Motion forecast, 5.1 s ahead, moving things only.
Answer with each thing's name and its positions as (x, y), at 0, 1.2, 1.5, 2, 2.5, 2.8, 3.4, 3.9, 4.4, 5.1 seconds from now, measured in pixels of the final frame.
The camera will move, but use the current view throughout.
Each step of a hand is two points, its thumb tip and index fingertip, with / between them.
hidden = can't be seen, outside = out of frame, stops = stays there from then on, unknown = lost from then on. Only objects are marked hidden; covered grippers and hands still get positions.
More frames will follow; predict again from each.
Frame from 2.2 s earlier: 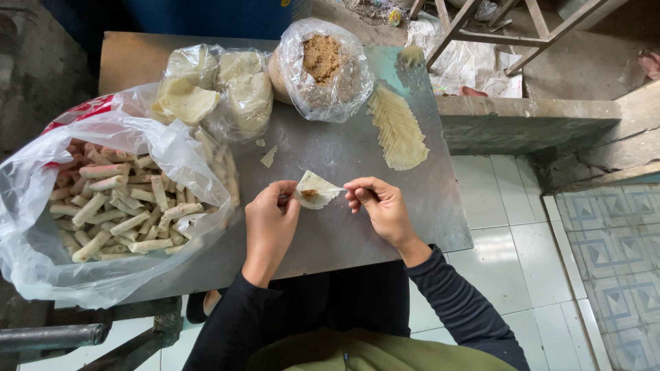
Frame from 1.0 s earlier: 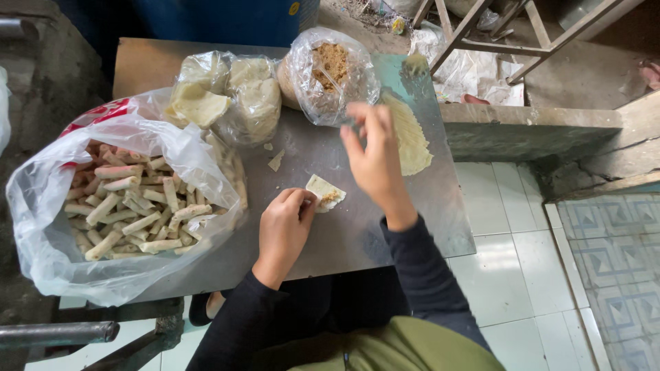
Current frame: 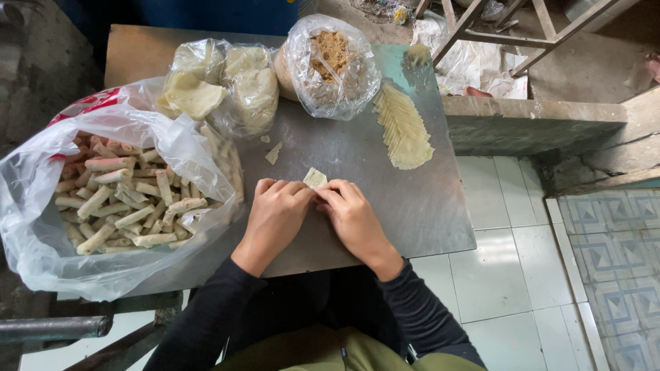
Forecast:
pale spring roll wrapper: (316, 182) (317, 177) (315, 174) (315, 170) (311, 156) (308, 152) hidden hidden hidden hidden
pale spring roll wrapper: hidden hidden hidden hidden hidden hidden (411, 153) (413, 146) (422, 141) (410, 128)
left hand: (310, 199)/(313, 195) (310, 185)/(308, 182) (309, 177)/(303, 177) (305, 167)/(299, 163) (312, 147)/(302, 145) (306, 159)/(297, 155) (231, 182)/(211, 164) (388, 158)/(395, 155) (392, 157)/(397, 152) (356, 149)/(361, 142)
right hand: (324, 206)/(319, 191) (322, 187)/(328, 180) (321, 175)/(326, 171) (322, 164)/(326, 161) (363, 128)/(369, 126) (422, 143)/(424, 143) (398, 166)/(404, 162) (402, 169)/(408, 159) (435, 130)/(431, 131) (411, 125)/(408, 122)

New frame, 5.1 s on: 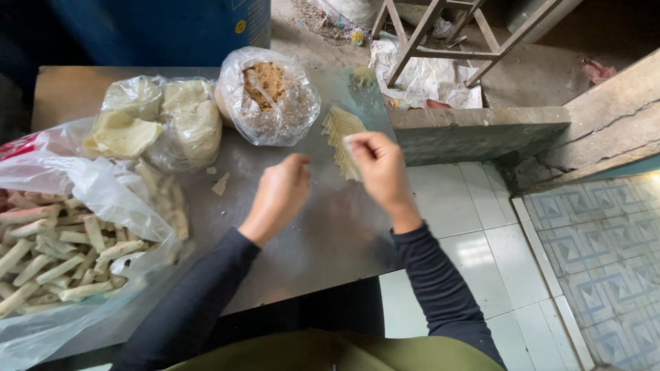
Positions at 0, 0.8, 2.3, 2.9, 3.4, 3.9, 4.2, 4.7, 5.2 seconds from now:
small clear plastic spoon: (261, 93) (261, 90) (275, 86) (296, 89) (312, 184) (313, 199) (318, 199) stops
pale spring roll wrapper: (353, 147) (295, 193) stops
left hand: (304, 171)/(309, 164) (283, 200)/(270, 185) (278, 201)/(268, 184) (274, 198)/(266, 182) (269, 194)/(260, 178) (269, 197)/(261, 178) (272, 196)/(263, 178) (271, 195)/(265, 179) (267, 190)/(268, 179)
right hand: (354, 144)/(350, 141) (264, 93)/(266, 86) (280, 67)/(272, 68) (319, 77)/(308, 76) (333, 177)/(323, 178) (332, 201)/(324, 197) (345, 204)/(337, 201) (345, 202)/(338, 201) (343, 197)/(335, 196)

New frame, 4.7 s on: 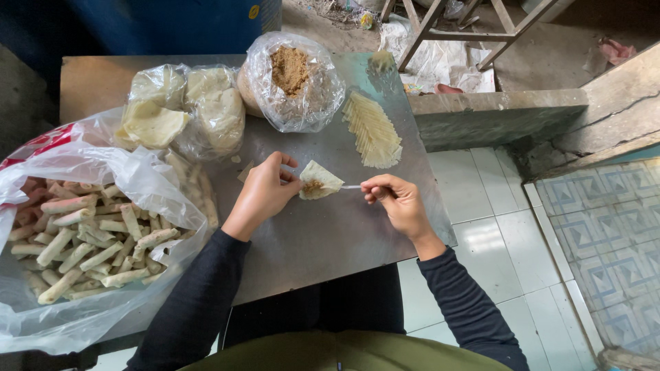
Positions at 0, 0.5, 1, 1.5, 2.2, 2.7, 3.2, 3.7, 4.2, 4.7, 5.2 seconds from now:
small clear plastic spoon: (345, 187) (344, 182) (302, 84) (284, 83) stops
pale spring roll wrapper: (319, 181) (318, 182) (320, 182) (322, 181) (315, 175) (314, 172) (315, 170) (315, 170) (315, 168) (312, 158) (309, 151)
left hand: (299, 182)/(292, 166) (294, 178)/(294, 166) (304, 184)/(297, 167) (310, 186)/(305, 179) (305, 192)/(306, 190) (310, 178)/(306, 176) (309, 182)/(307, 180) (312, 183)/(309, 176) (308, 176)/(307, 172) (303, 140)/(292, 131) (315, 152)/(308, 149)
right hand: (372, 188)/(364, 186) (369, 183)/(362, 182) (303, 87)/(303, 60) (340, 185)/(347, 179) (324, 195)/(316, 183) (317, 177)/(319, 172) (323, 177)/(325, 174) (322, 183)/(323, 175) (320, 180)/(324, 171) (315, 141)/(321, 135) (375, 155)/(379, 145)

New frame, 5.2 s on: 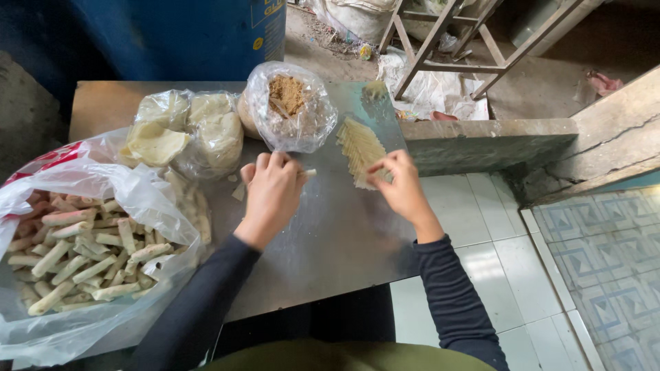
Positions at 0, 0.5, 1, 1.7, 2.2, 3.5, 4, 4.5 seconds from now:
small clear plastic spoon: (280, 110) (280, 110) (280, 110) (280, 110) (280, 110) (278, 106) (282, 101) (302, 99)
pale spring roll wrapper: (368, 176) (372, 173) (385, 168) (378, 162) (394, 126) (305, 200) stops
left hand: (308, 175)/(302, 172) (95, 262)/(64, 251) (369, 193)/(371, 184) (364, 196)/(367, 182) (360, 197)/(369, 182) (292, 193)/(282, 195) (288, 194)/(282, 193) (284, 196)/(279, 190)
right hand: (367, 179)/(372, 170) (378, 167)/(378, 166) (392, 141)/(388, 141) (376, 151)/(374, 139) (386, 112)/(385, 98) (279, 111)/(270, 100) (276, 100)/(274, 93) (302, 76)/(292, 80)

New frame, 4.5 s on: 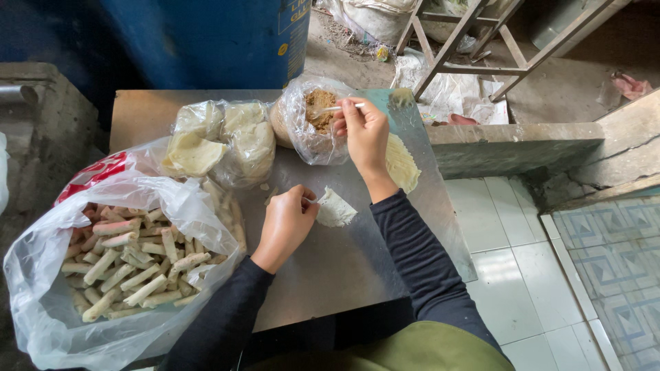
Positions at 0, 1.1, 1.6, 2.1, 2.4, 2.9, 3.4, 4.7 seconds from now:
small clear plastic spoon: (338, 108) (351, 209) (357, 214) (327, 112) stops
left hand: (316, 204)/(311, 198) (312, 209)/(308, 199) (317, 201)/(315, 203) (323, 214)/(322, 202) (325, 219)/(325, 205) (328, 222)/(328, 204) (328, 227)/(325, 212) (327, 210)/(318, 208)
right hand: (342, 87)/(331, 91) (370, 208)/(362, 204) (383, 220)/(378, 215) (351, 141)/(361, 105) (357, 213)/(363, 201) (353, 214)/(357, 211) (342, 223)/(337, 210) (337, 202)/(342, 199)

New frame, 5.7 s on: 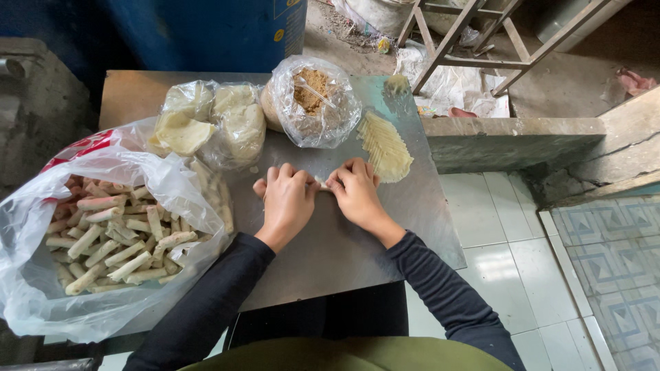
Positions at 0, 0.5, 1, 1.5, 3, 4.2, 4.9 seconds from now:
pale spring roll wrapper: (323, 184) (320, 176) (313, 169) (140, 200) hidden hidden hidden
pale spring roll wrapper: hidden hidden hidden hidden (392, 171) (394, 171) (386, 156)
left hand: (317, 185)/(313, 183) (310, 146)/(298, 145) (302, 169)/(306, 165) (138, 230)/(129, 227) (386, 184)/(380, 185) (372, 178)/(375, 173) (367, 152)/(377, 165)
right hand: (327, 184)/(330, 182) (324, 148)/(333, 145) (390, 155)/(390, 152) (346, 178)/(312, 170) (412, 179)/(391, 169) (406, 163)/(411, 161) (409, 145)/(411, 140)

